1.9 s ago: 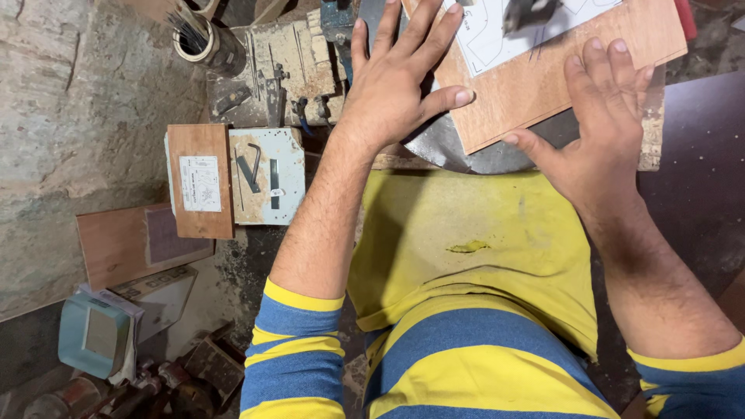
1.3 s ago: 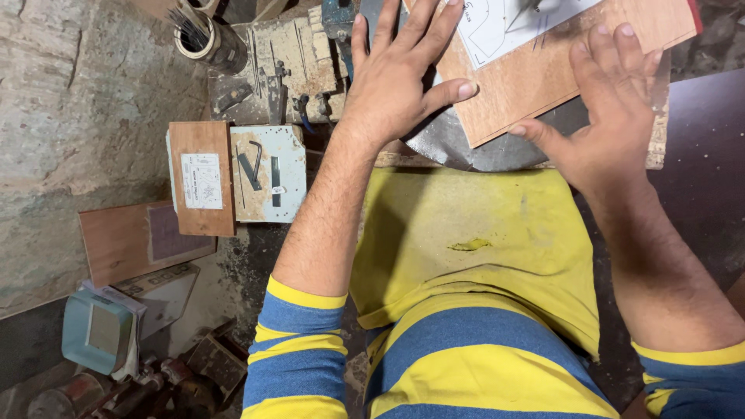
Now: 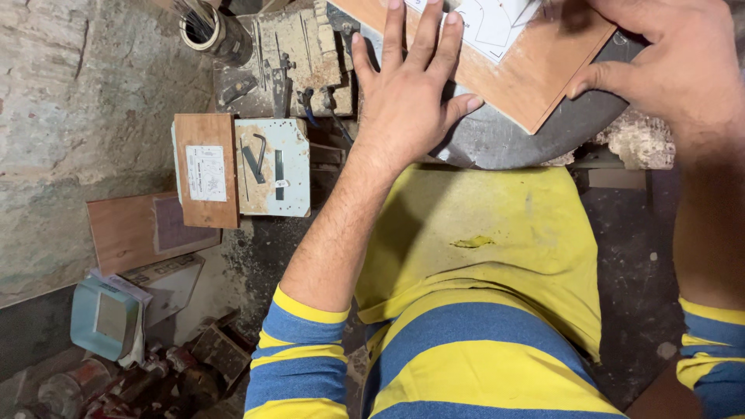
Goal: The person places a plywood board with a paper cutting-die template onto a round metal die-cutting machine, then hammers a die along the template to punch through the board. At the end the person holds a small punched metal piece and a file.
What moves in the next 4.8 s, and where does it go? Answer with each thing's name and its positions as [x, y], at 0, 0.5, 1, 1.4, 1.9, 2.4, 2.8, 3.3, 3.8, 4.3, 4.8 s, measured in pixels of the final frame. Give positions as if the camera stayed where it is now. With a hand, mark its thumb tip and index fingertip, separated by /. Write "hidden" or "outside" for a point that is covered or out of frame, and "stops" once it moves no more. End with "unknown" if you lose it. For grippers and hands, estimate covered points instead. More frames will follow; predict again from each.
plywood board with paper cutting-die template: [495, 17] outside outside [460, 3] [456, 8] [470, 8] outside [443, 6] [442, 87] [436, 90] [439, 93]
left hand: [475, 102]/[452, 18] [473, 102]/[454, 25] [476, 96]/[454, 25] [483, 93]/[453, 28] [482, 88]/[452, 22] [483, 78]/[453, 13] [410, 29]/outside [322, 62]/[319, 71] [428, 225]/[425, 206] [315, 137]/[316, 136] [333, 132]/[341, 150]
right hand: [572, 89]/[592, 8] [583, 78]/outside [569, 100]/[601, 19] [538, 111]/[601, 9] [538, 102]/[595, 6] [543, 92]/outside [541, 79]/outside [564, 64]/outside [575, 22]/[564, 16] [571, 35]/[562, 32] [577, 38]/[565, 32]

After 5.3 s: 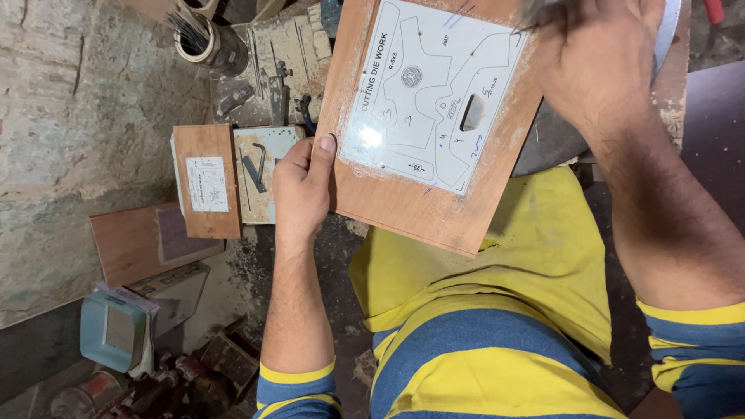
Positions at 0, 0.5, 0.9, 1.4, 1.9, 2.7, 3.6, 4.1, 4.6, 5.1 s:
plywood board with paper cutting-die template: [435, 95] [433, 89] [434, 87] [436, 83] [434, 77] [434, 69] [434, 63] [440, 74] [490, 104] [543, 103]
left hand: [327, 137]/[334, 150] [324, 130]/[331, 145] [325, 128]/[330, 142] [326, 126]/[332, 138] [323, 118]/[327, 141] [321, 108]/[325, 128] [323, 107]/[323, 126] [337, 136]/[341, 156] [458, 236]/[461, 247] [478, 207]/[482, 206]
right hand: [579, 39]/[570, 25] [577, 34]/[566, 23] [578, 25]/[563, 25] [578, 13]/[559, 23] [571, 14]/[560, 3] [576, 8]/[569, 18] [568, 3]/[566, 0] [534, 46]/outside [546, 29]/[550, 18] [564, 17]/[567, 2]

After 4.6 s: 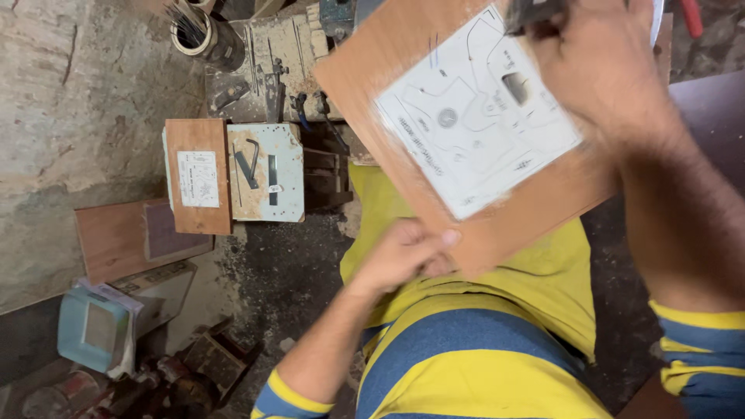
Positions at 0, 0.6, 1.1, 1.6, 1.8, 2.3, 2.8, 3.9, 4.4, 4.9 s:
plywood board with paper cutting-die template: [483, 105] [534, 106] [531, 105] [533, 104] [537, 103] [541, 97] [543, 93] [515, 93] [504, 92] [498, 84]
left hand: [450, 233]/[452, 245] [469, 205]/[473, 206] [384, 154]/[378, 129] [384, 153]/[378, 127] [386, 150]/[378, 123] [386, 139]/[380, 112] [384, 130]/[379, 103] [364, 40]/[365, 27] [461, 212]/[404, 167] [441, 194]/[391, 153]
right hand: [538, 33]/[542, 23] [555, 23]/[558, 9] unknown

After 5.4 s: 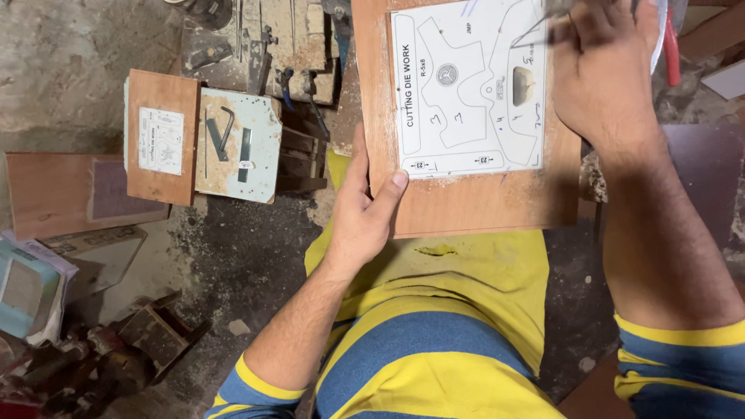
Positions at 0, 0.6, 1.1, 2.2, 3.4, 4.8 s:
plywood board with paper cutting-die template: [477, 81] [483, 79] [487, 72] [488, 60] [488, 54] [495, 41]
left hand: [401, 174]/[362, 126] [396, 161]/[360, 106] [396, 150]/[362, 91] [396, 133]/[359, 75] [396, 118]/[361, 58] [392, 93]/[361, 31]
right hand: [585, 50]/[573, 48] [596, 48]/[584, 56] [602, 43]/[578, 43] [610, 43]/[594, 33] [597, 33]/[588, 34] [619, 33]/[605, 15]

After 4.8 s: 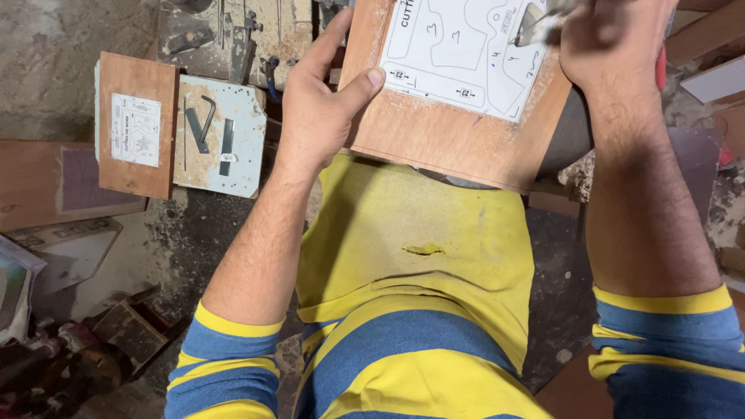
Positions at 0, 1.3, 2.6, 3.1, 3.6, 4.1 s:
plywood board with paper cutting-die template: [483, 29] [493, 27] [494, 23] [506, 22] [513, 19] [537, 12]
left hand: [378, 79]/[347, 13] [385, 39]/[370, 8] [466, 109]/[461, 40] [459, 96]/[469, 26] [464, 68]/[484, 3] [469, 54]/outside
right hand: [604, 27]/[590, 8] [617, 31]/[612, 18] [612, 34]/[595, 21] [602, 43]/[583, 22] [602, 43]/outside [600, 43]/outside

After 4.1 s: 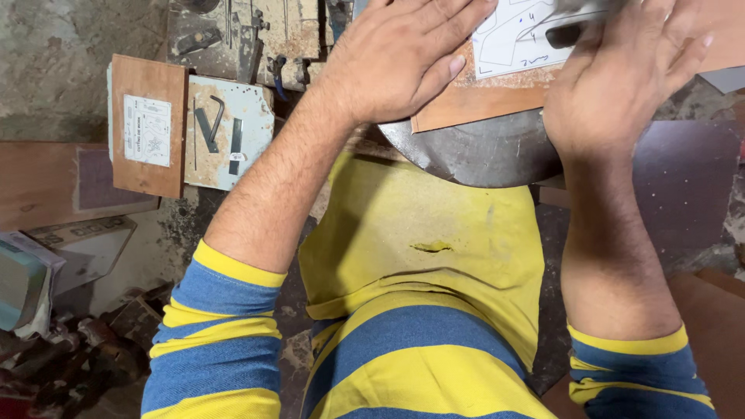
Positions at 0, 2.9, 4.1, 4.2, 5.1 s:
plywood board with paper cutting-die template: [530, 14] [559, 24] [477, 19] [473, 25] outside
right hand: [595, 44]/outside [499, 97]/[584, 49] [579, 54]/[577, 18] [583, 52]/[573, 25] [642, 52]/[652, 36]

